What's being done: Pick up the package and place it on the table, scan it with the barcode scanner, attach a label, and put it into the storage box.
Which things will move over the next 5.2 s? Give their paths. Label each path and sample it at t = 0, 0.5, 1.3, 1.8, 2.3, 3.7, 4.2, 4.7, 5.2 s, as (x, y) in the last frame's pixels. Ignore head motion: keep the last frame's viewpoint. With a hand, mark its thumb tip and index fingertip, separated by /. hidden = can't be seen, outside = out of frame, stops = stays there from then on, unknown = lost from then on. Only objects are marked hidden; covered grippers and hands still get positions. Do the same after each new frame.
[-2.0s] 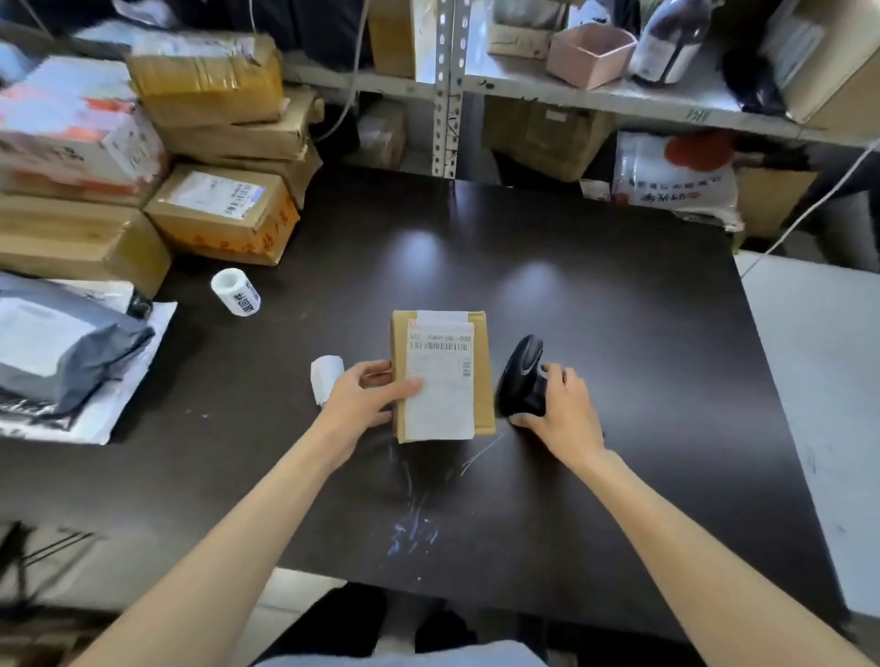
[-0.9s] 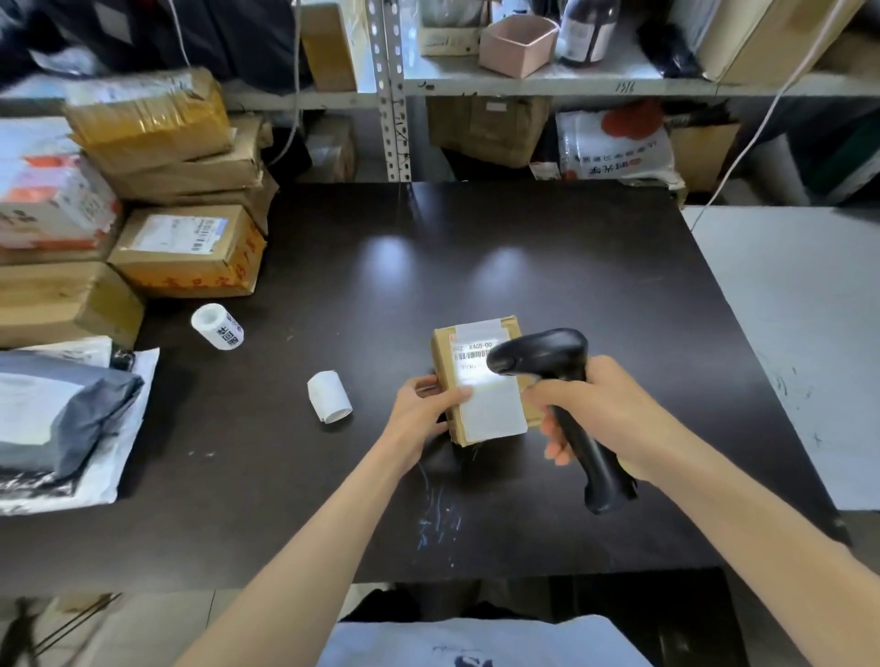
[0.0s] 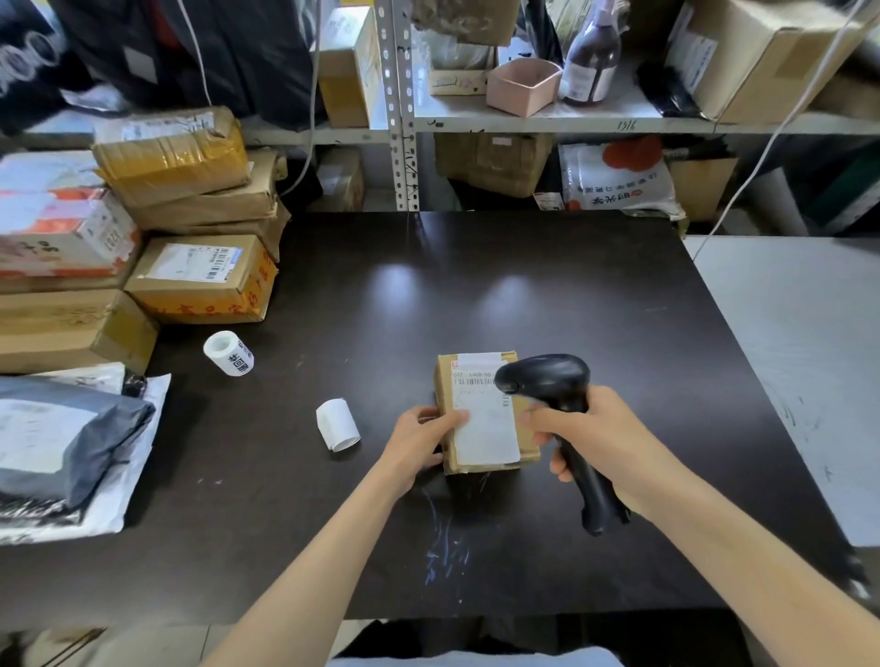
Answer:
small brown cardboard box: (485, 413) (466, 414) stops
black barcode scanner: (568, 417) (555, 395) (577, 415) stops
white label roll: (338, 425) (348, 426) (449, 374) (452, 383) (447, 405) (375, 389) (371, 381) stops
white sticker with black characters: hidden hidden hidden hidden hidden (479, 354) (451, 391) (469, 381) (465, 421)
left hand: (463, 411)/(445, 410) (363, 443)/(336, 395) (471, 415)/(437, 366) (454, 376)/(444, 382) (455, 397)/(442, 387) (371, 397)/(344, 370) (448, 370)/(450, 372) (442, 363)/(425, 346) (446, 414)/(426, 392)
right hand: (523, 416)/(528, 417) (546, 416)/(569, 395) (463, 372)/(463, 367) (459, 383)/(464, 371) (463, 384)/(460, 381) (495, 337)/(486, 344) (464, 416)/(459, 403) (481, 398)/(500, 385) (484, 410)/(492, 397)

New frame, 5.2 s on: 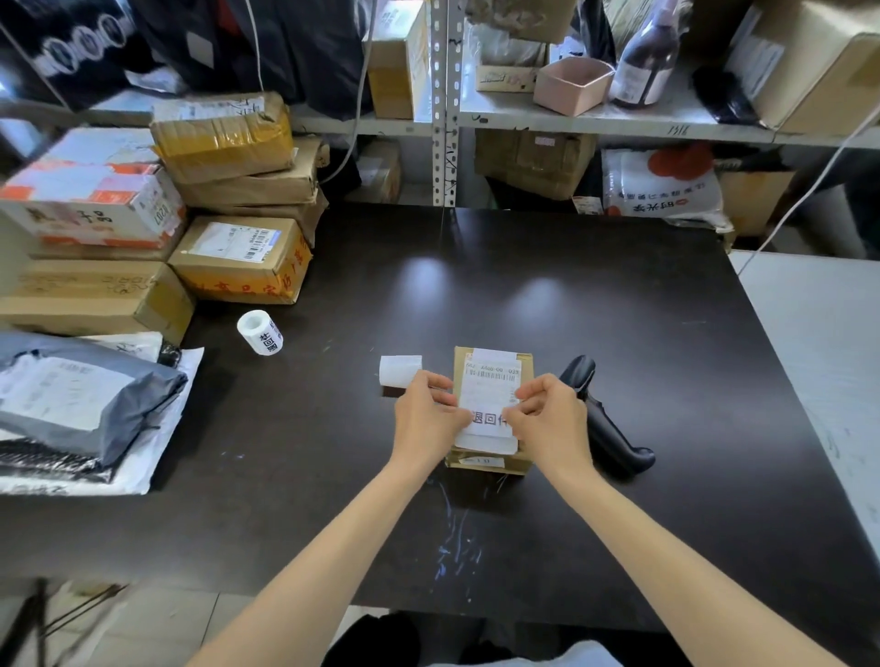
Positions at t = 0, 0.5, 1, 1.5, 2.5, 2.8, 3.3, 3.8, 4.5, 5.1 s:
small brown cardboard box: (491, 408) (493, 390) (700, 546) outside outside outside outside outside hidden hidden
white sticker with black characters: (488, 418) (491, 407) (672, 555) outside outside outside outside outside hidden hidden
left hand: (470, 409)/(451, 386) (474, 399)/(459, 376) (655, 526)/(658, 482) outside outside outside outside outside (475, 428)/(477, 420) (176, 303)/(182, 299)
right hand: (509, 409)/(517, 396) (509, 397)/(522, 380) (707, 570)/(741, 570) outside outside outside outside outside (561, 440)/(568, 441) (205, 298)/(231, 314)

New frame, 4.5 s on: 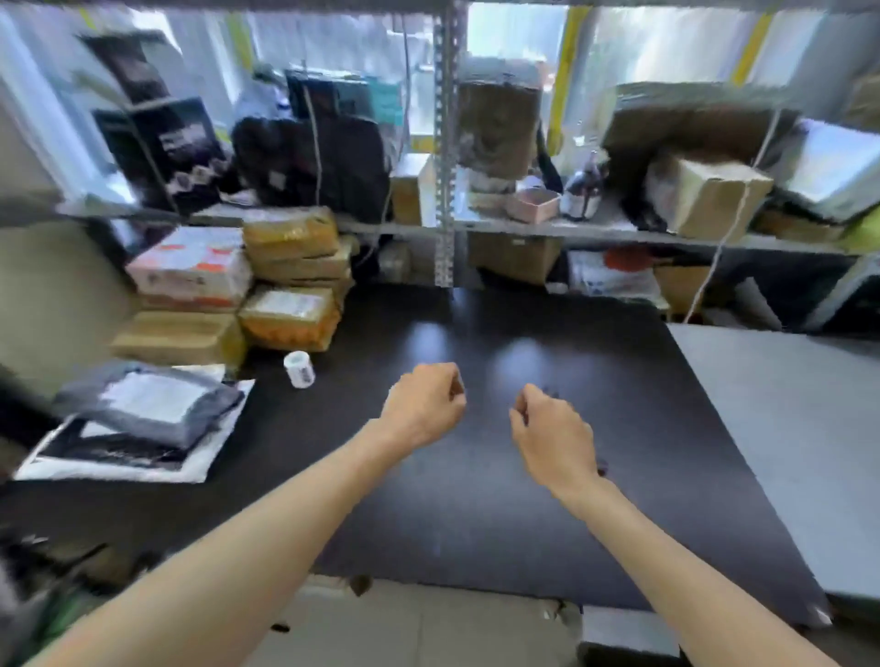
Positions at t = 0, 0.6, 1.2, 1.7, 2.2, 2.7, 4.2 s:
black barcode scanner: (600, 465) (600, 465) (600, 465) (600, 465) (600, 465) (600, 465) (549, 395)
yellow-taped cardboard box: (290, 232) (290, 232) (289, 226) (308, 248) (416, 353) (476, 403) (503, 419)
left hand: (458, 396)/(460, 395) (258, 330)/(261, 329) (278, 217)/(242, 214) (285, 250)/(258, 237) (392, 340)/(374, 311) (464, 393)/(459, 391) (499, 415)/(465, 408)
right hand: (513, 404)/(520, 408) (281, 325)/(296, 336) (312, 210)/(337, 219) (321, 245)/(353, 247) (430, 375)/(453, 383) (494, 401)/(514, 401) (533, 405)/(535, 409)

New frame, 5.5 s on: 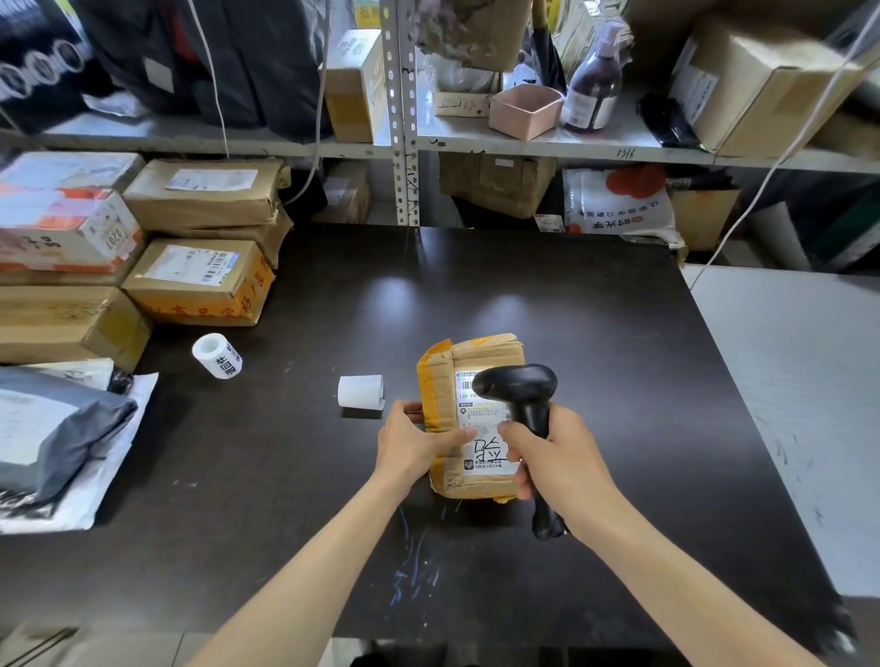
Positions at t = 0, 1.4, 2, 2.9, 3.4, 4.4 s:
black barcode scanner: (531, 422) (549, 402) (560, 400) stops
white label roll: (362, 392) (393, 367) (438, 386) (443, 382) (440, 397) (444, 412)
yellow-taped cardboard box: (473, 418) (471, 439) stops
left hand: (473, 428)/(429, 404) (415, 366)/(383, 338) (454, 390)/(427, 356) (432, 371)/(429, 371) (450, 390)/(437, 382) (448, 405)/(435, 393)
right hand: (503, 423)/(508, 427) (560, 392)/(584, 365) (443, 390)/(455, 357) (485, 352)/(486, 340) (445, 387)/(445, 377) (438, 395)/(433, 392)

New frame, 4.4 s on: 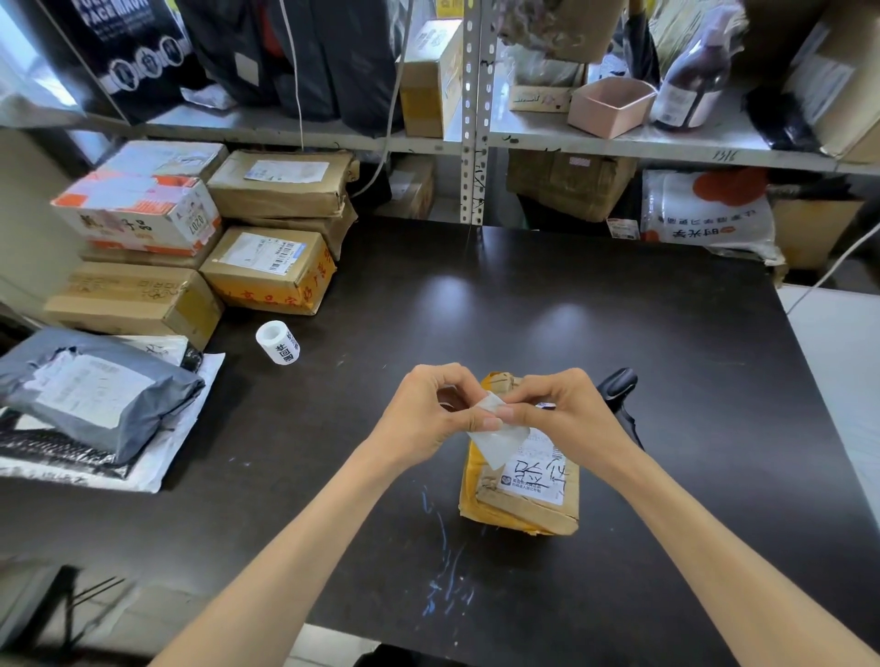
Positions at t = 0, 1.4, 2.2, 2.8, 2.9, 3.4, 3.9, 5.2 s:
white label roll: (495, 426) (416, 388) stops
yellow-taped cardboard box: (521, 468) (521, 468) (521, 468) (519, 439) (526, 422) outside outside outside
white sticker with black characters: hidden (511, 395) (535, 450) (530, 455) (535, 440) outside outside outside
left hand: (502, 423)/(489, 409) (510, 377)/(508, 396) (519, 432)/(512, 441) (503, 440)/(478, 423) (508, 422)/(483, 402) outside outside outside
right hand: (493, 412)/(487, 408) (519, 396)/(527, 402) (553, 442)/(571, 434) (549, 450)/(559, 442) (556, 435)/(568, 426) outside outside outside

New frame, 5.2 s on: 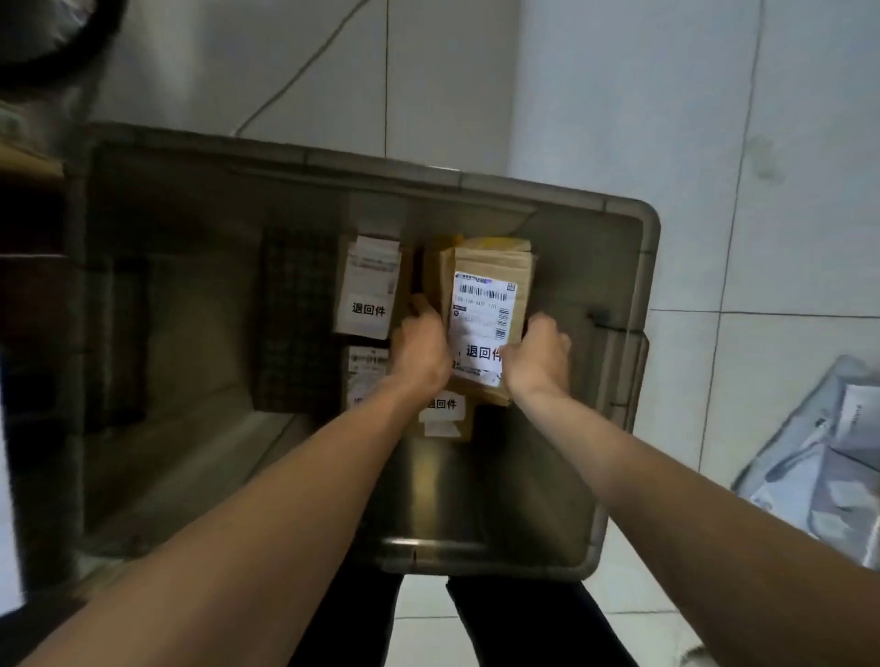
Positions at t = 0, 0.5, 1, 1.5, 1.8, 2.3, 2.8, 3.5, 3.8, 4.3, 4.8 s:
white sticker with black characters: (483, 353) (531, 553) hidden hidden hidden hidden hidden hidden hidden hidden hidden
left hand: (453, 327)/(427, 300) (455, 345)/(422, 300) unknown

